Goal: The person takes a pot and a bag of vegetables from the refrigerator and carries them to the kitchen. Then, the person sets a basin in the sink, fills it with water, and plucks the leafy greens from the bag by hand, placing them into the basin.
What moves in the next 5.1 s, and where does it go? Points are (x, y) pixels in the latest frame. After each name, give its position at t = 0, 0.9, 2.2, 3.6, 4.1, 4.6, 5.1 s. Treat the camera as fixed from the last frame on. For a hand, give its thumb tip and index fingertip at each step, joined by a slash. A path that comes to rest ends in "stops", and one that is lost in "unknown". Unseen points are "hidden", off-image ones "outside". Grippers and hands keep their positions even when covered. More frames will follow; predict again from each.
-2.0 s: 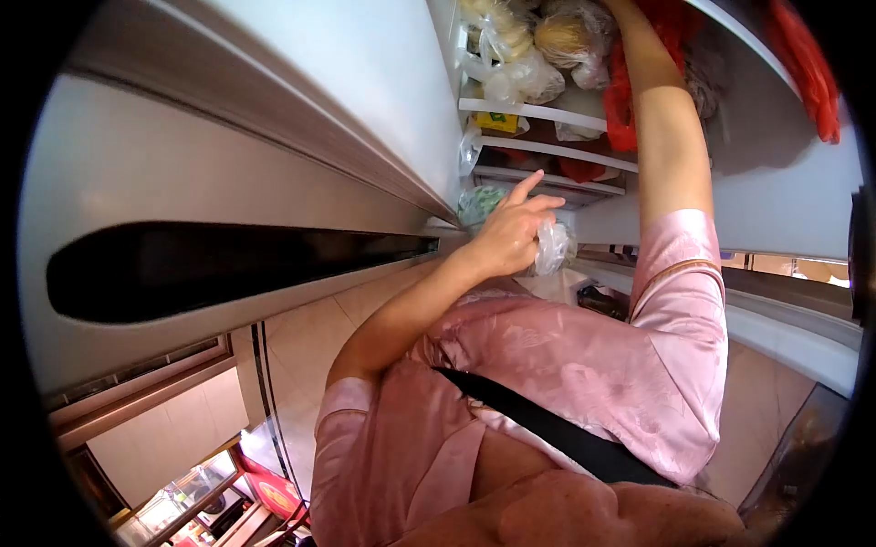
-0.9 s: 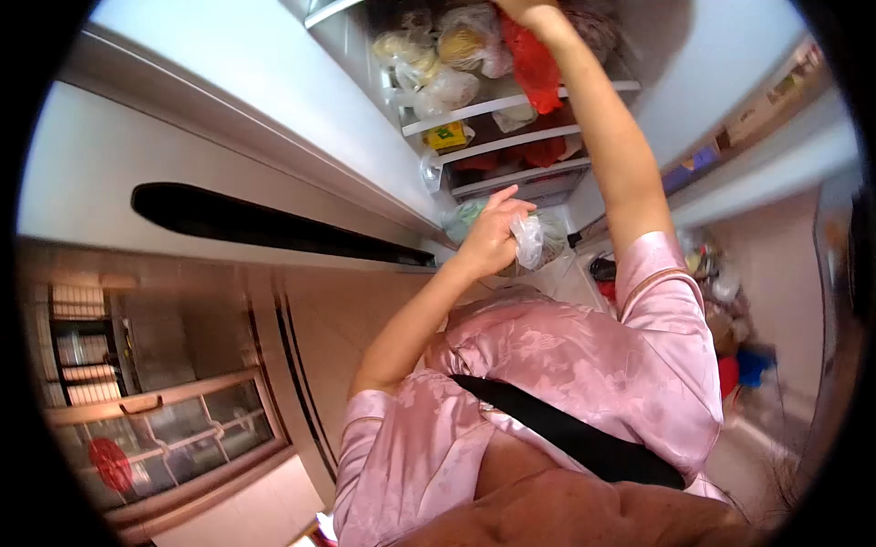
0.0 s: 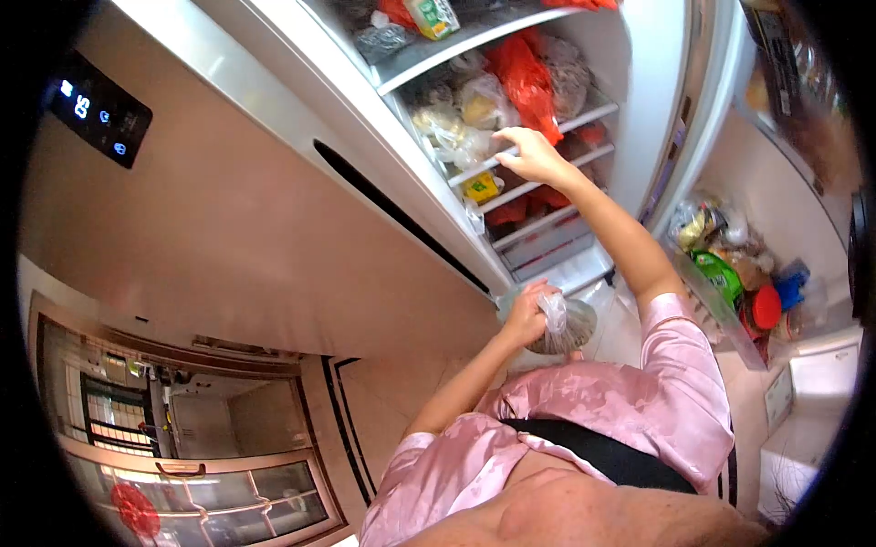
clear plastic bag of leafy greens: (563, 324) (550, 259) hidden (590, 373) (670, 382) (674, 400) (665, 422)
left hand: (556, 311)/(559, 300) (538, 267)/(541, 256) unknown
right hand: (500, 155)/(497, 137) (430, 60)/(441, 54) unknown

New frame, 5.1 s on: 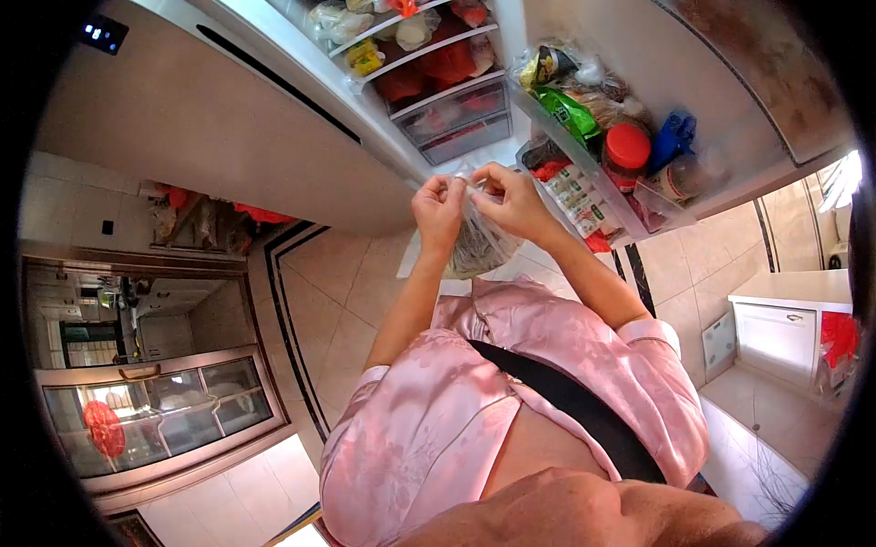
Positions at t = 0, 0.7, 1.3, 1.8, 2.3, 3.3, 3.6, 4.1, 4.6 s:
clear plastic bag of leafy greens: (475, 238) (396, 299) (369, 334) (372, 419) (380, 450) (307, 464) (264, 433) (259, 441) (246, 433)
refrigerator door with shelves: (650, 103) (650, 103) (669, 124) (666, 196) (555, 159) (602, 116) stops
left hand: (458, 180)/(459, 181) (366, 253)/(365, 259) (335, 296)/(338, 301) (330, 394)/(331, 387) (335, 428)/(343, 429) (267, 448)/(268, 444) (240, 413)/(244, 414) (233, 423)/(238, 424) (213, 422)/(220, 422)
right hand: (477, 198)/(476, 181) (619, 210)/(640, 201) (782, 213)/(762, 178) (680, 394)/(705, 352) (441, 345)/(473, 314) (283, 444)/(266, 439) (245, 416)/(232, 407) (235, 420)/(231, 416) (220, 405)/(223, 400)

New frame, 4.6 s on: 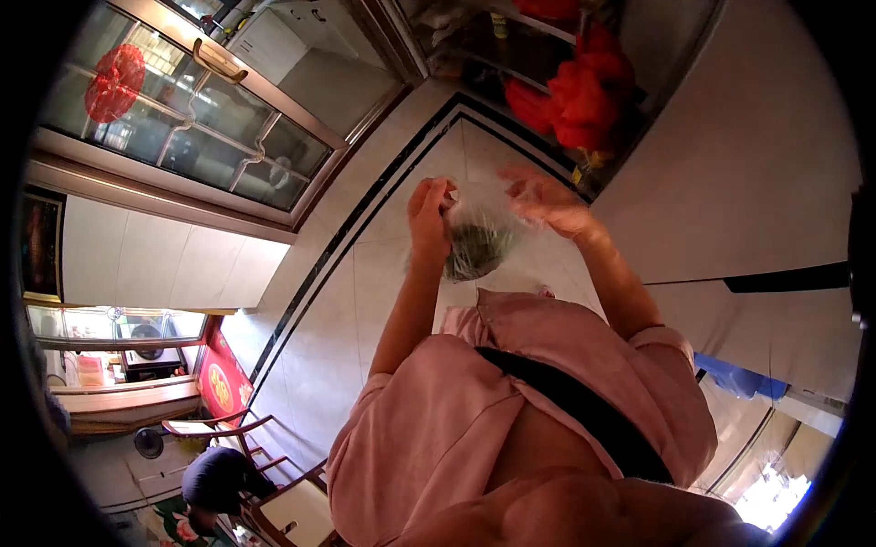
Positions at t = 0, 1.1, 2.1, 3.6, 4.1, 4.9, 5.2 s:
clear plastic bag of leafy greens: (478, 238) (509, 245) (437, 245) (322, 81) (311, 54) (256, 45) (243, 56)
left hand: (435, 180)/(443, 191) (490, 204)/(488, 218) (403, 245)/(406, 244) (292, 90)/(297, 84) (286, 63)/(287, 63) (247, 53)/(251, 52) (229, 66)/(232, 66)
right hand: (517, 192)/(507, 189) (515, 202)/(507, 201) (490, 241)/(492, 229) outside outside (254, 35)/(254, 38) (248, 49)/(248, 52)

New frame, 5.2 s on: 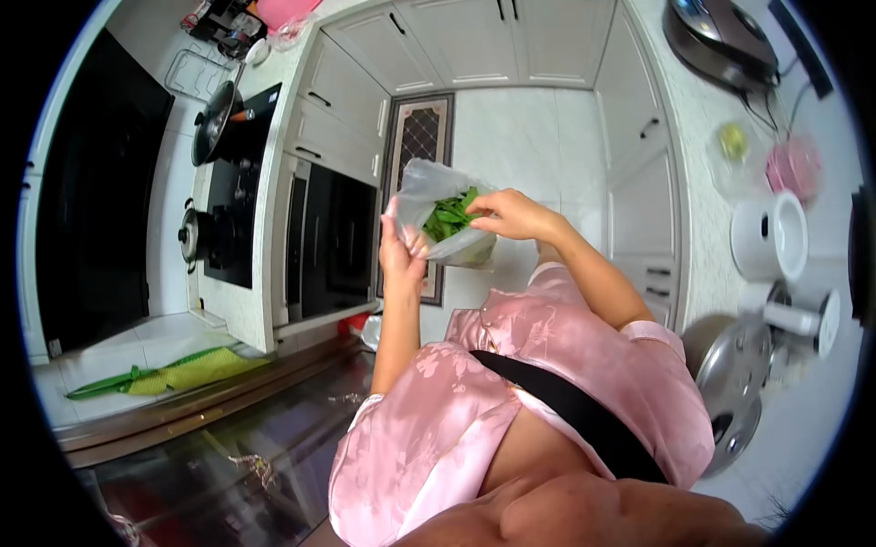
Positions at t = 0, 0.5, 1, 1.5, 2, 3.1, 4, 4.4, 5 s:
clear plastic bag of leafy greens: (446, 216) (389, 102) (361, 74) (335, 52) (339, 63) (335, 22) outside outside outside
pink plastic basin: (286, 10) (286, 10) (286, 10) (293, 1) outside outside stops
left hand: (382, 215)/(396, 197) (332, 117)/(344, 110) (332, 94)/(343, 89) (312, 74)/(321, 69) (318, 80)/(326, 75) (283, 13)/(292, 13) outside outside outside
right hand: (478, 223)/(474, 211) (451, 41)/(448, 47) outside (326, 2)/(325, 2) outside outside outside outside outside

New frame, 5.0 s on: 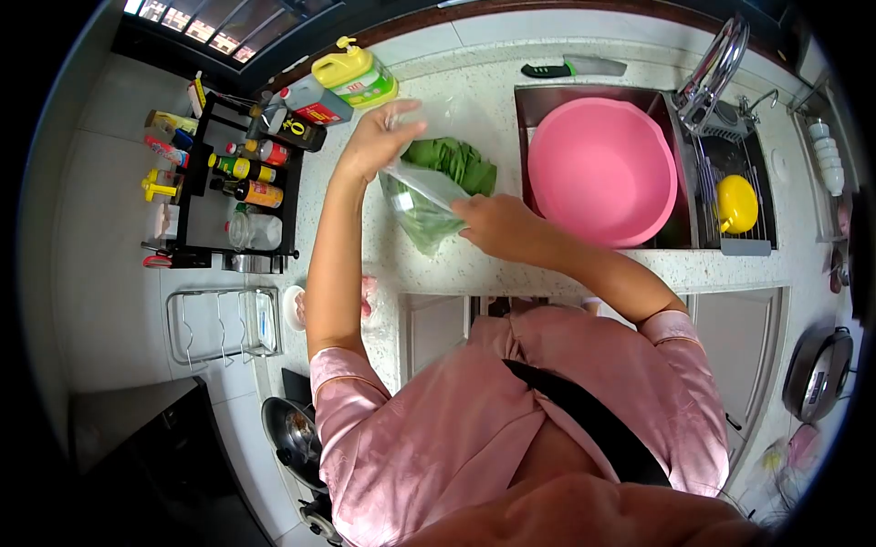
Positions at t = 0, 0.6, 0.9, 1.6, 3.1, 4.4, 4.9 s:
clear plastic bag of leafy greens: (438, 175) (462, 196) (457, 185) (446, 185) (476, 180) stops
handful of leafy greens: hidden hidden hidden hidden (635, 179) (643, 202) (640, 206)
left hand: (423, 120)/(419, 101) (439, 232)/(404, 223) (404, 214)/(401, 203) (402, 208)/(396, 193) (626, 149)/(621, 138) (661, 167)/(656, 164) (652, 156)/(648, 160)
right hand: (466, 230)/(460, 218) (483, 269)/(475, 266) (481, 152)/(470, 134) (421, 200)/(415, 193) (651, 166)/(639, 150) (662, 146)/(654, 139) (714, 126)/(713, 123)

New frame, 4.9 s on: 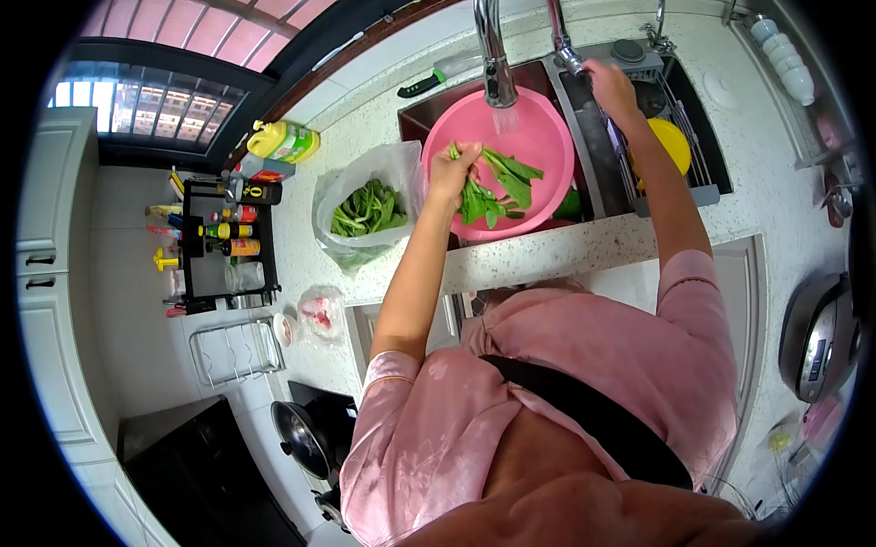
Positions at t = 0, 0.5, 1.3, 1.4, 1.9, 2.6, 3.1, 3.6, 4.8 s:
handful of leafy greens: (478, 198) (468, 206) (449, 218) (452, 216) (458, 222) (464, 227) (442, 233) (435, 250) (458, 225)
leafy green sprig: (513, 175) (512, 191) (498, 196) (503, 194) (505, 194) (507, 197) (512, 191) (524, 183) (491, 189)
left hand: (478, 145)/(477, 151) (485, 158)/(484, 166) (474, 168)/(464, 176) (476, 168)/(468, 178) (468, 168)/(465, 180) (466, 171)/(465, 182) (422, 190)/(426, 193) (434, 207)/(435, 205) (461, 169)/(462, 178)
right hand: (585, 75)/(585, 71) (490, 160)/(490, 161) (482, 175)/(484, 178) (487, 173)/(490, 175) (478, 174)/(479, 184) (472, 182)/(474, 188) (489, 179)/(493, 173) (497, 216)/(498, 215) (469, 174)/(468, 182)

